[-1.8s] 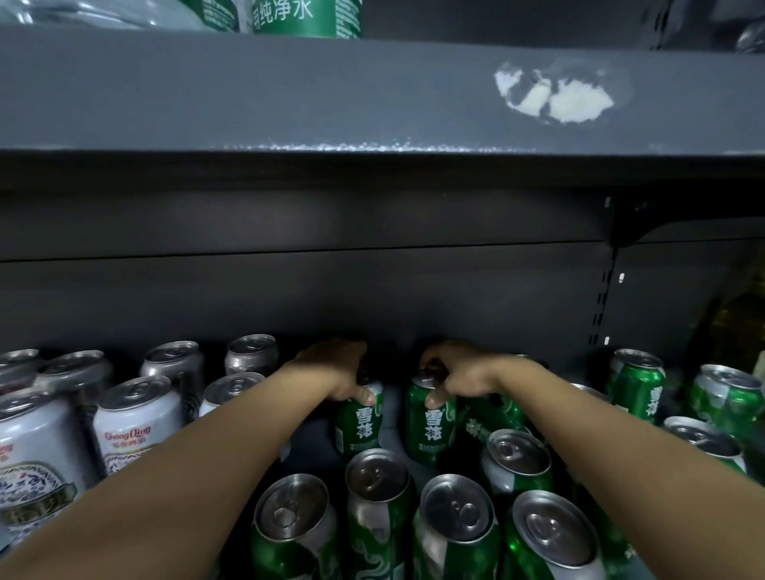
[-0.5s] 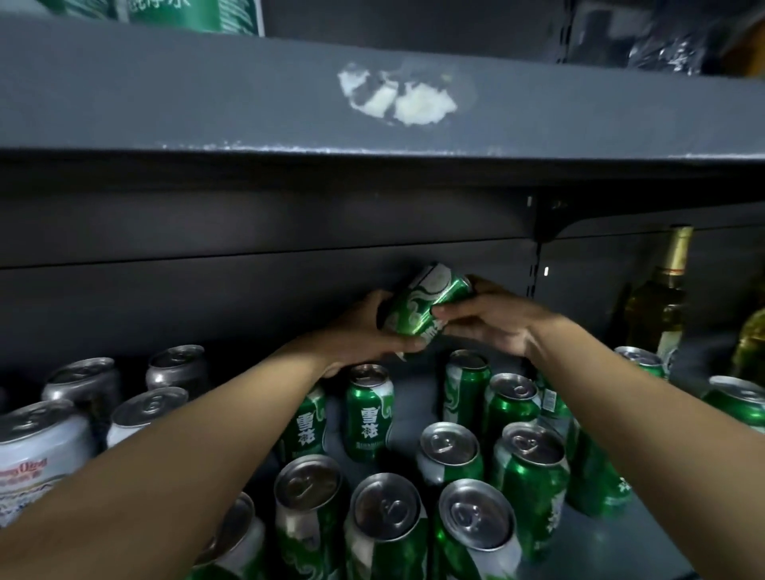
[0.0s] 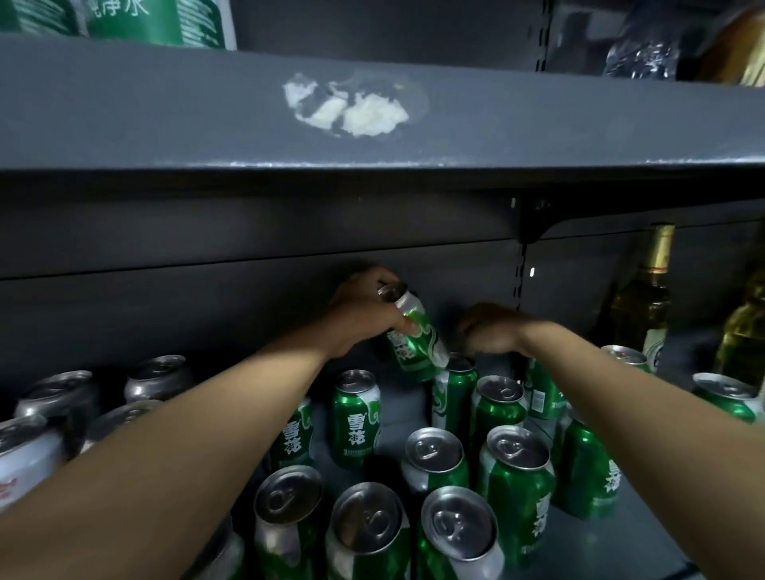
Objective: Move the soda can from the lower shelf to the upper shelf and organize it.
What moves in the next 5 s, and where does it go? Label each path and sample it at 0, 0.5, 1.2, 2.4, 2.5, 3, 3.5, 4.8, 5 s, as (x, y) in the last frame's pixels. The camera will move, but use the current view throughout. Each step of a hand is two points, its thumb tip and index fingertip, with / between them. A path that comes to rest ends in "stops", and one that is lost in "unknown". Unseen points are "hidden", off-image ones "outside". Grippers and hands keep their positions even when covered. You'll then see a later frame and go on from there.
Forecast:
green beer can: (412, 332) (423, 377) (433, 403) (444, 412) (444, 412) (434, 403) stops
green beer can: (453, 392) (506, 362) (517, 346) (496, 367) (493, 365) (495, 378) (496, 392) stops
green beer can: (497, 404) (497, 404) (497, 404) (497, 404) (497, 404) (504, 404) (541, 347) (519, 313) (513, 316)
left hand: (419, 328)/(403, 284) (429, 367)/(412, 325) (450, 389)/(437, 333) (519, 409)/(484, 376) (482, 366)/(461, 342) (419, 397)/(430, 351) (499, 370)/(479, 314) (506, 383)/(457, 355) (499, 373)/(462, 333)
right hand: (461, 347)/(454, 337) (472, 371)/(461, 352) (474, 336)/(495, 333) (486, 369)/(468, 346) (486, 366)/(469, 339) (494, 408)/(480, 385) (535, 330)/(501, 294) (506, 317)/(492, 292) (499, 319)/(485, 289)

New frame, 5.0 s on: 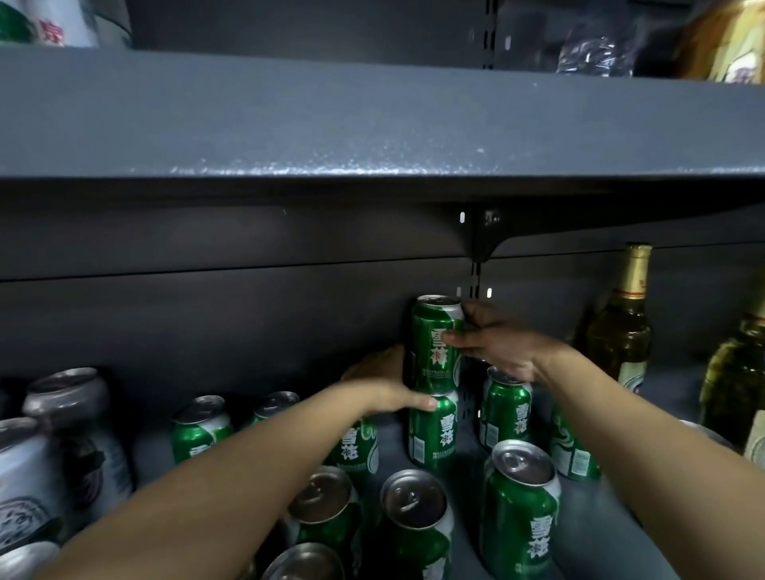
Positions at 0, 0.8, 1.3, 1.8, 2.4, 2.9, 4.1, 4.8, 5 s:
green beer can: (201, 428) (201, 428) (201, 428) (201, 428) (201, 428) (202, 468) (204, 462) (211, 451) (209, 450)
green beer can: (275, 408) (275, 408) (275, 408) (275, 408) (277, 455) stops
green beer can: (436, 343) (405, 382) stops
green beer can: (416, 526) (410, 553) (365, 347) (359, 354) (353, 359) (341, 368) stops
green beer can: (324, 508) (324, 508) (324, 508) (324, 508) (324, 508) (311, 474) (260, 355) (283, 363) (269, 374)
left hand: (439, 403)/(411, 356) (378, 430)/(365, 372) (358, 429)/(345, 371) (370, 436)/(345, 373) (299, 396)/(313, 380) (232, 401)/(257, 379) (252, 451)/(238, 391) (227, 437)/(199, 373) (229, 438)/(201, 386)
right hand: (440, 343)/(433, 309) (421, 564)/(391, 494) (348, 338)/(369, 301) (350, 338)/(358, 313) (336, 330)/(347, 280) (314, 496)/(294, 432) (243, 334)/(274, 308) (257, 352)/(300, 308) (209, 333)/(269, 314)

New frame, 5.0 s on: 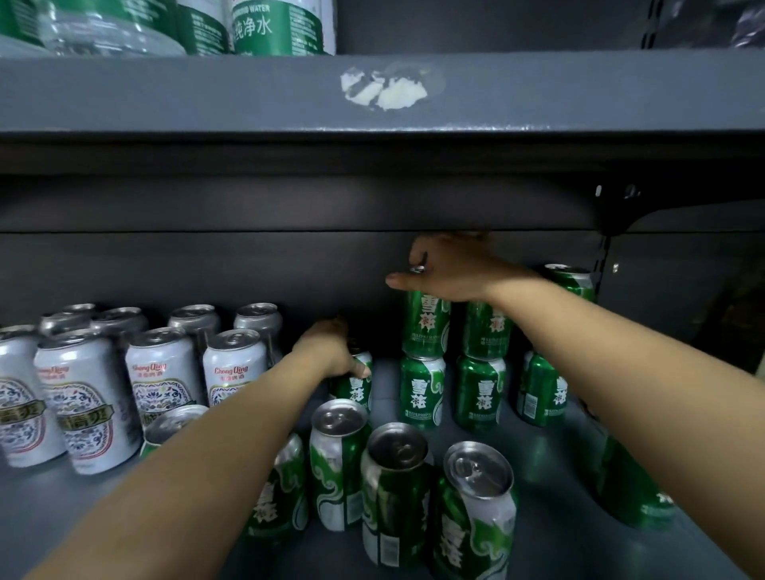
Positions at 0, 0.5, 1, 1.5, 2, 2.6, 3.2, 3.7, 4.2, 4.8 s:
green beer can: (350, 380) (353, 383) (359, 389) (347, 377) (347, 377) (341, 386) (334, 376) stops
green beer can: (475, 512) (475, 512) (470, 526) (396, 310) (346, 295) (346, 309) stops
green beer can: (396, 494) (396, 494) (396, 494) (396, 494) (396, 494) (396, 494) (396, 494) (422, 453) (428, 432) (433, 418)
green beer can: (339, 464) (339, 464) (339, 464) (339, 464) (339, 464) (339, 464) (339, 464) (336, 452) (330, 443) (325, 433)
left hand: (371, 371)/(344, 329) (375, 354)/(363, 302) (368, 345)/(361, 313) (392, 366)/(397, 326) (361, 341)/(347, 297) (371, 376)/(356, 360) (336, 350)/(341, 350) (348, 432)/(371, 388) (337, 422)/(367, 379) (340, 410)/(352, 364)
right hand: (384, 277)/(420, 268) (423, 315)/(416, 264) (450, 538)/(462, 481) (387, 321)/(389, 284) (322, 285)/(363, 251) (333, 296)/(371, 264) (300, 331)/(350, 369) (387, 414)/(432, 374) (416, 423)/(437, 375) (421, 402)/(454, 364)

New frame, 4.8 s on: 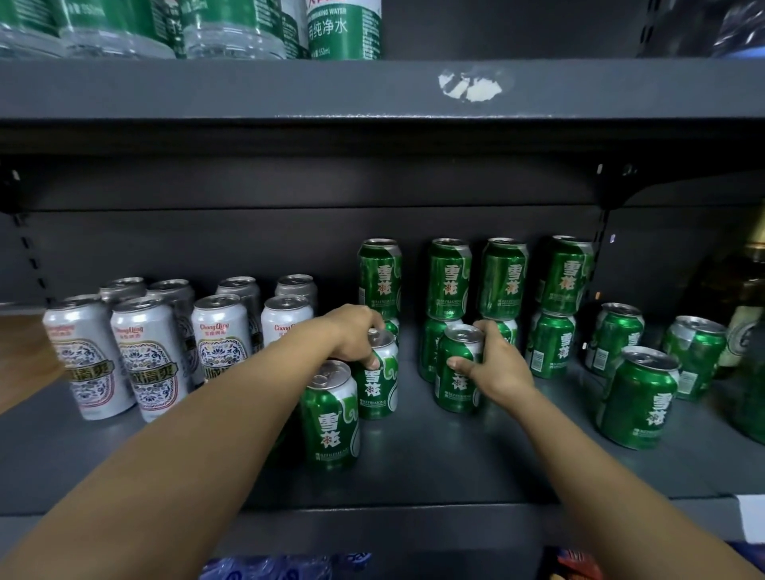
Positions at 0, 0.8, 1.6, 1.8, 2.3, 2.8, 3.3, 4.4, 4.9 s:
green beer can: (459, 368) (454, 372) (457, 375) (453, 378) (441, 405) stops
green beer can: (329, 414) (329, 410) (520, 376) (513, 374) (518, 366) stops
green beer can: (257, 414) (257, 414) (257, 414) (257, 414) (257, 414) (239, 441) (425, 330) (372, 297) (373, 297)
left hand: (378, 363)/(384, 326) (369, 318)/(383, 298) (471, 368)/(458, 318) (462, 370)/(448, 321) (357, 309)/(332, 293) (292, 373)/(262, 365) (380, 290)/(376, 296) (393, 373)/(361, 345) (395, 375)/(361, 345)
right hand: (448, 355)/(474, 324) (300, 411)/(348, 345) (510, 365)/(535, 342) (505, 364)/(524, 338) (428, 350)/(442, 310) (383, 405)/(390, 365) (402, 341)/(446, 301) (346, 313)/(399, 284) (348, 328)/(390, 303)

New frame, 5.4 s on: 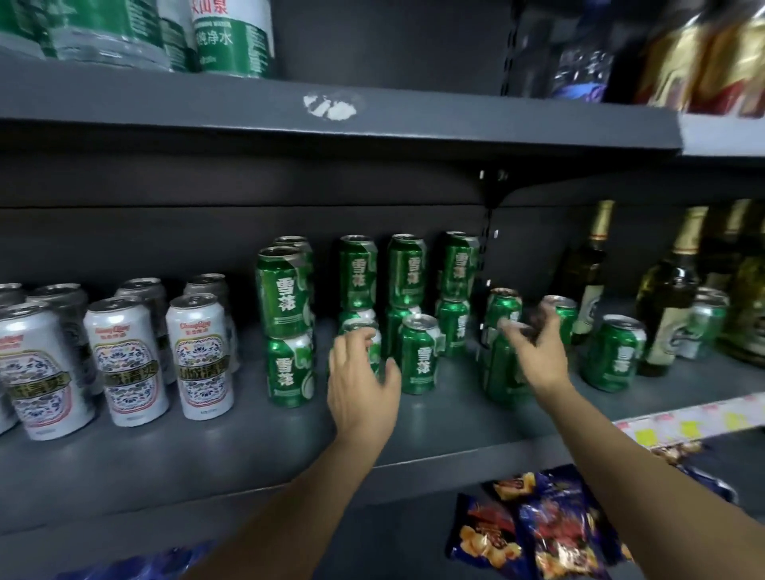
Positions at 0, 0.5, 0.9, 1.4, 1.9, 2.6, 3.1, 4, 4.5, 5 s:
green beer can: (362, 341) (362, 341) (362, 341) (362, 341) (362, 341) (362, 344) (359, 357) (360, 358) (354, 365) (354, 365)
green beer can: (508, 362) (492, 352) (478, 347) (475, 332) stops
green beer can: (613, 353) (613, 353) (613, 353) (625, 334) (586, 311) (385, 280) (362, 289) stops
left hand: (388, 360)/(376, 333) (451, 350)/(427, 295) (420, 358)/(423, 301) (453, 338)/(439, 291) (508, 340)/(496, 300) (397, 349)/(326, 323) (381, 359)/(344, 336) (381, 359)/(340, 335) (408, 339)/(390, 324) (521, 343)/(523, 326)
right hand: (497, 319)/(536, 306) (471, 362)/(497, 334) (467, 373)/(484, 330) (617, 319)/(643, 319) (575, 315)/(610, 308) (366, 275)/(400, 262) (346, 285)/(379, 269) (340, 290)/(374, 279) (351, 273)/(385, 266) (540, 307)/(574, 302)

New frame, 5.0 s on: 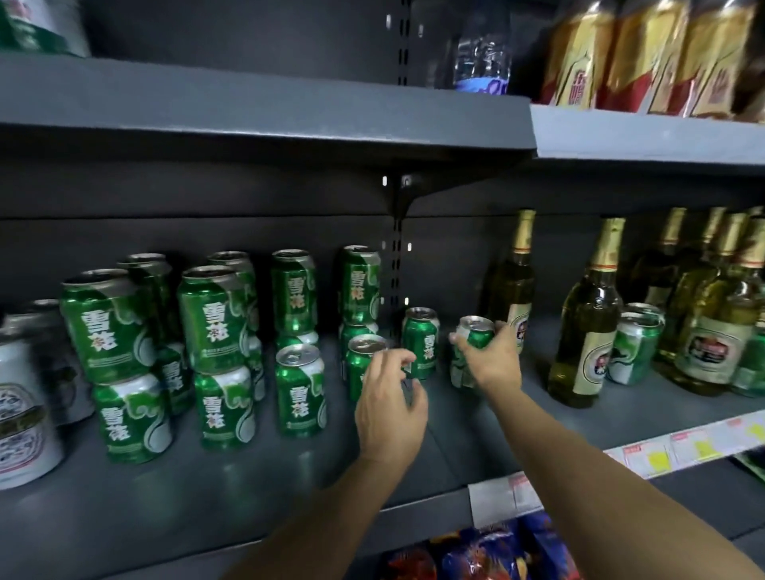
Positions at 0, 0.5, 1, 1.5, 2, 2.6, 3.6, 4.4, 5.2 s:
green beer can: (365, 365) (365, 365) (365, 365) (365, 365) (365, 365) (365, 365) (365, 365) (376, 375) (369, 377)
green beer can: (472, 350) (474, 364) (442, 395) (393, 401) (365, 419) (364, 430) (364, 430) (380, 306) (366, 306)
green beer can: (420, 341) (420, 341) (420, 341) (439, 314) (299, 313) stops
left hand: (413, 380)/(415, 360) (488, 405)/(436, 352) (471, 417)/(435, 386) (424, 427)/(388, 395) (396, 456)/(361, 412) (327, 369)/(275, 344) (304, 399)/(282, 370) (422, 371)/(350, 323) (384, 364)/(349, 339)
right hand: (451, 332)/(494, 324) (453, 358)/(489, 342) (417, 334)/(452, 313) (419, 312)/(453, 309) (273, 315)/(320, 288) (279, 317)/(309, 299) (317, 302)/(336, 329) (363, 318)/(381, 286) (340, 310)/(379, 292)

